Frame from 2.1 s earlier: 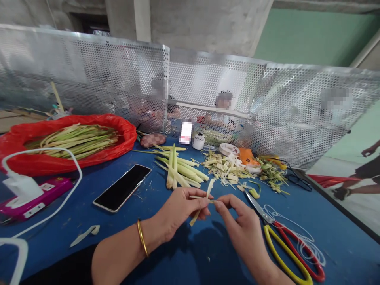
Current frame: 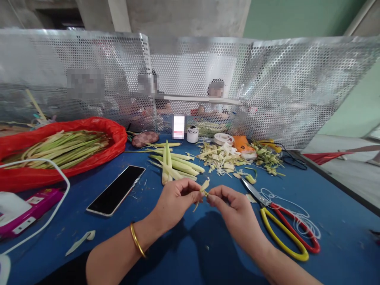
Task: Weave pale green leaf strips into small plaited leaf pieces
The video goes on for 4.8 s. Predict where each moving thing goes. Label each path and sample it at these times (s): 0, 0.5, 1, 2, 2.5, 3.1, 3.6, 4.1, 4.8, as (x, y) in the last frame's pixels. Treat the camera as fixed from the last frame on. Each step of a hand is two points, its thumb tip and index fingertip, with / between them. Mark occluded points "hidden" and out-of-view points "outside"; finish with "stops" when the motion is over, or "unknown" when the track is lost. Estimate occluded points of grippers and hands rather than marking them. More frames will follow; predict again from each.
small plaited leaf piece: (202, 192) (202, 194) (203, 195) (205, 199) (205, 199) (203, 203) (202, 200) (202, 194) (200, 200)
left hand: (209, 193)/(203, 194) (206, 190)/(201, 195) (205, 188)/(200, 196) (208, 192)/(202, 196) (209, 193)/(200, 200) (205, 197)/(203, 196) (204, 196)/(205, 196) (199, 182)/(206, 190) (209, 198)/(204, 197)
right hand: (210, 194)/(209, 204) (206, 196)/(206, 193) (205, 196)/(205, 203) (212, 198)/(207, 198) (207, 198)/(205, 204) (209, 196)/(204, 204) (211, 197)/(205, 203) (208, 196)/(205, 199) (209, 197)/(208, 207)

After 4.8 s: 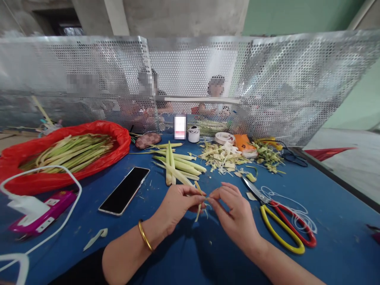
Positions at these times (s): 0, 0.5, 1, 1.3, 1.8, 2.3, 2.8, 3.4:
small plaited leaf piece: (202, 199) (209, 209) (208, 206) (204, 199) (206, 201) (207, 208) (202, 196) (201, 194)
left hand: (210, 198)/(206, 197) (219, 214)/(213, 216) (211, 196)/(212, 207) (208, 197)/(208, 198) (210, 196)/(208, 201) (213, 205)/(211, 209) (204, 186)/(205, 194) (200, 181)/(202, 193)
right hand: (210, 197)/(210, 206) (211, 197)/(211, 208) (214, 185)/(210, 198) (209, 194)/(212, 207) (211, 192)/(212, 202) (212, 193)/(213, 203) (207, 196)/(210, 208) (209, 192)/(211, 203)

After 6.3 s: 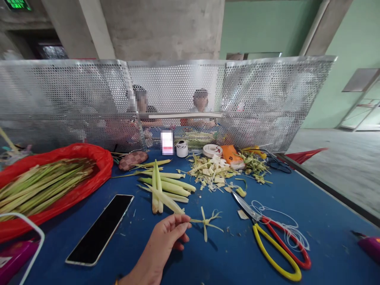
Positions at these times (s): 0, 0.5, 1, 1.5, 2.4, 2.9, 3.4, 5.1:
left hand: (189, 221)/(190, 220) (190, 223)/(192, 222) (193, 227)/(195, 226) (194, 230)/(196, 228) (188, 222)/(192, 219) (223, 177)/(220, 168) (216, 175)/(213, 168) unknown

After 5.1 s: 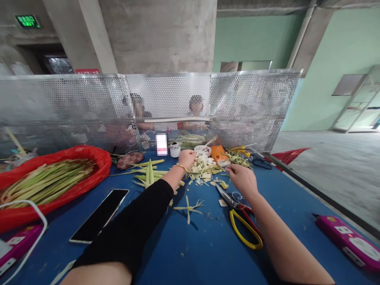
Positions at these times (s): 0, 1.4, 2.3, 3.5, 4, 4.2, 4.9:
wide pale green leaf: hidden (151, 196) (161, 209) (162, 205) (173, 211) (173, 204) (169, 198)
right hand: (229, 169)/(227, 171) (163, 200)/(162, 201) (167, 213)/(172, 221) (178, 204)/(180, 213) (182, 202)/(182, 206) (197, 197)/(193, 195) (241, 217)/(237, 204)

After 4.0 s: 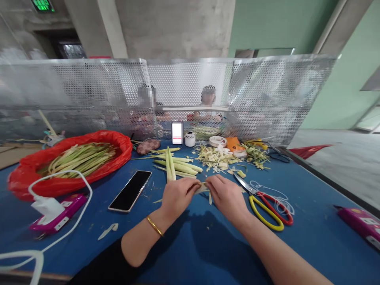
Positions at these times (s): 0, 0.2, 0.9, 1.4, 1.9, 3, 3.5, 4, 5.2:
wide pale green leaf: (201, 188) (199, 182) (192, 176) (197, 168) (208, 152) (212, 151) (156, 163) (186, 218) (166, 211)
scissors with red and yellow handles: (258, 199) (258, 199) (258, 193) (286, 173) (248, 173) (249, 172) hidden hidden (328, 213)
left hand: (199, 185)/(202, 184) (193, 181)/(197, 184) (194, 175)/(194, 180) (202, 168)/(202, 171) (213, 152)/(213, 158) (221, 147)/(217, 154) (168, 162)/(167, 165) (191, 216)/(202, 219) (262, 191)/(253, 189)
right hand: (207, 181)/(206, 186) (222, 178)/(216, 177) (261, 200)/(256, 189) (279, 178)/(272, 169) (235, 177)/(236, 170) (240, 167)/(240, 164) unknown

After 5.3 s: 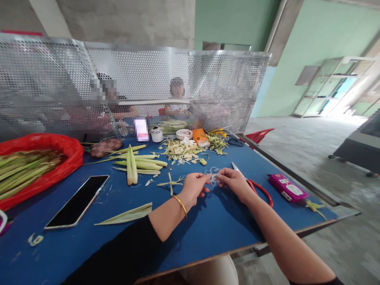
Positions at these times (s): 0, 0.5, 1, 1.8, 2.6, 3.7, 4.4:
scissors with red and yellow handles: (252, 184) (252, 184) (252, 184) (252, 184) (248, 185) (220, 202) (239, 229)
white string: (213, 177) (214, 174) (211, 177) (206, 183) (197, 187) (197, 183) (191, 188)
left hand: (212, 175)/(210, 180) (192, 165)/(193, 169) (187, 174)/(185, 182) (175, 178)/(172, 185) (169, 190)/(168, 200) (167, 191)/(165, 201) (152, 180)/(150, 186)
right hand: (215, 175)/(219, 179) (223, 167)/(226, 173) (224, 170)/(225, 175) (212, 183)/(213, 186) (247, 193)/(245, 184) (222, 186)/(213, 196) (244, 204)/(230, 225)

